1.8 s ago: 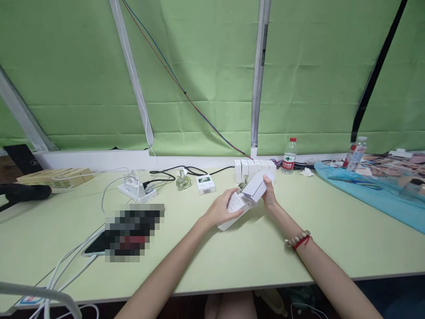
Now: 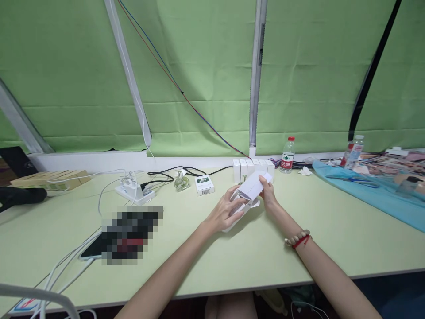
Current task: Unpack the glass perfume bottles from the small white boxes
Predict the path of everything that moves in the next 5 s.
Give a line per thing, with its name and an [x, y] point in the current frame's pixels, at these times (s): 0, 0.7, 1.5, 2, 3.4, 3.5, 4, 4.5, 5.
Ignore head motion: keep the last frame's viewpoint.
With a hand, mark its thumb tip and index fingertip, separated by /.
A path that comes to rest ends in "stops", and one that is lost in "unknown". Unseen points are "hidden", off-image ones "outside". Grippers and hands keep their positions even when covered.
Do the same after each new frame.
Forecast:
white printed perfume box: [237, 213] [238, 203] [236, 207] [236, 207] [230, 203] [229, 203] [228, 209] [225, 211] [219, 205]
white cardboard box insert: [253, 185] [252, 185] [251, 187] [250, 187] [236, 191] [236, 193] [237, 191] [237, 191] [245, 178]
left hand: [243, 212]/[249, 203] [241, 209]/[249, 205] [243, 209]/[236, 187] [244, 210]/[238, 188] [232, 190]/[228, 183] [228, 188]/[227, 185] [232, 192]/[231, 184] [225, 190]/[233, 194] [223, 188]/[229, 188]
right hand: [259, 176]/[257, 177] [255, 179]/[257, 176] [254, 180]/[253, 179] [252, 182]/[253, 177] [243, 187]/[239, 181] [242, 188]/[239, 181] [245, 184]/[246, 193] [239, 194]/[238, 196] [259, 175]/[258, 178]

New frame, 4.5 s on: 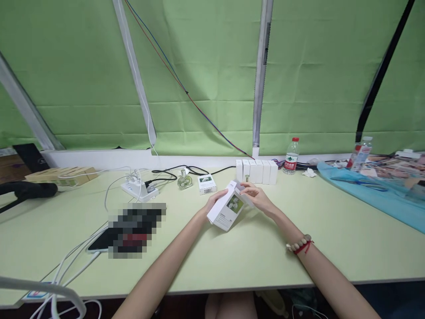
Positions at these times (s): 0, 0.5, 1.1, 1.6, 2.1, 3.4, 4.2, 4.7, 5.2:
white printed perfume box: [226, 210] [221, 204] [223, 186] [214, 193] stops
white cardboard box insert: [240, 191] [248, 178] [257, 180] [249, 195] [245, 192] [248, 194] [247, 190] [245, 187] [247, 192]
left hand: [228, 190]/[235, 194] [225, 187]/[231, 187] [229, 194]/[223, 177] [250, 219]/[243, 186] [248, 213]/[238, 182] [247, 215]/[242, 189] [239, 194]/[233, 187] [232, 188]/[235, 191] [247, 210]/[238, 193]
right hand: [241, 193]/[240, 196] [262, 175]/[260, 178] [273, 172]/[273, 175] [253, 180]/[259, 175] [248, 183]/[244, 184] [242, 190]/[248, 177] [250, 182]/[253, 176] [247, 183]/[250, 180] [244, 189]/[245, 183]

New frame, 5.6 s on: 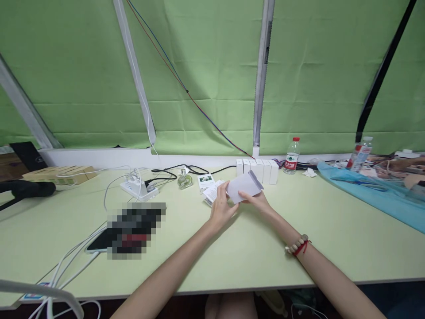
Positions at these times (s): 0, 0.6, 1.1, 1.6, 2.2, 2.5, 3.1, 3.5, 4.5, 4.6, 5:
white printed perfume box: [212, 193] [223, 191] [228, 191] [227, 191] [226, 193] [226, 192] [228, 192] [231, 192] [234, 194] stops
white cardboard box insert: [244, 187] [246, 181] [252, 174] [248, 176] [241, 180] [240, 185] [242, 189] [245, 188] [247, 188] [247, 187] [250, 185]
left hand: [237, 202]/[230, 182] [224, 200]/[218, 185] [228, 203]/[223, 182] [229, 201]/[222, 181] [233, 201]/[223, 180] [231, 199]/[223, 179] [234, 197]/[227, 182] [235, 197]/[233, 186] [236, 198]/[234, 186] stops
right hand: [240, 192]/[242, 185] [252, 180]/[255, 177] [255, 178]/[261, 173] [253, 179]/[257, 174] [246, 185]/[250, 175] [243, 189]/[243, 184] [254, 182]/[248, 183] [257, 182]/[252, 182] [254, 180]/[254, 180] [255, 180]/[255, 179] [258, 178]/[256, 177]

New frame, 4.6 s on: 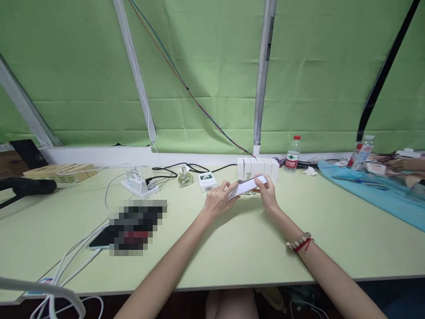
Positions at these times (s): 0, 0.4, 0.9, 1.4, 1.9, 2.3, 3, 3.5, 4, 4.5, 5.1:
white printed perfume box: [236, 191] [237, 190] [238, 188] [242, 191] [242, 190] [241, 192] [235, 200] [218, 193] [223, 197] [233, 193] [232, 193]
left hand: [237, 196]/[236, 184] [237, 195]/[237, 182] [237, 195]/[233, 185] [241, 200]/[239, 190] [240, 198]/[236, 189] [241, 198]/[237, 189] [230, 186]/[230, 186] [220, 182]/[230, 185] [212, 181]/[212, 183] [226, 184]/[234, 186] [185, 184]/[186, 180]
right hand: [256, 178]/[256, 177] [259, 176]/[256, 176] [259, 175]/[256, 174] [251, 178]/[253, 177] [251, 180]/[257, 175] [245, 186]/[245, 176] [242, 190]/[237, 183] [243, 188]/[245, 178] [258, 181]/[260, 175] [239, 195]/[243, 179] [237, 201]/[239, 191]

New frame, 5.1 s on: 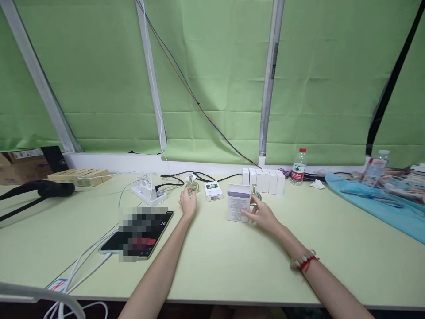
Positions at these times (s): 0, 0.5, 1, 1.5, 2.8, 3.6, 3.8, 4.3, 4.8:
white printed perfume box: [238, 203] [237, 203] [237, 203] [237, 202] [237, 203] [237, 203] [236, 203] [235, 212] [233, 212]
glass perfume bottle: [192, 186] [192, 186] [192, 186] [192, 186] [195, 188] [195, 187] [206, 184] [232, 195] [229, 195]
left hand: [193, 192]/[194, 188] [194, 194]/[196, 191] [195, 194]/[194, 190] [199, 195]/[199, 191] [199, 193]/[198, 192] [201, 185]/[195, 187] [210, 182]/[204, 179] [237, 198]/[233, 190] [233, 195]/[229, 194]
right hand: [243, 211]/[245, 201] [242, 212]/[244, 201] [242, 212]/[244, 202] [242, 211]/[244, 202] [242, 212]/[242, 202] [242, 212]/[243, 201] [241, 212]/[243, 198] [238, 213]/[236, 205] [239, 213]/[236, 204]

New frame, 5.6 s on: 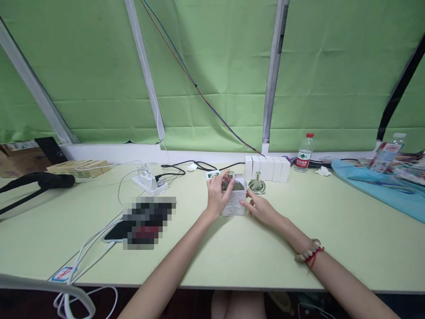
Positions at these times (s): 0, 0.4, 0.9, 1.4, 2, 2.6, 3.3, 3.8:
left hand: [233, 182]/[231, 172] [234, 185]/[236, 184] [224, 183]/[225, 179] [227, 182]/[227, 180] [235, 184]/[232, 178] [235, 185]/[236, 188] [234, 186]/[229, 182] [234, 186]/[232, 175]
right hand: [242, 201]/[239, 192] [242, 202]/[239, 191] [247, 195]/[242, 183] [246, 195]/[241, 188] [250, 189]/[249, 184] [251, 191]/[250, 183] [251, 192]/[247, 186] [252, 188]/[251, 182]

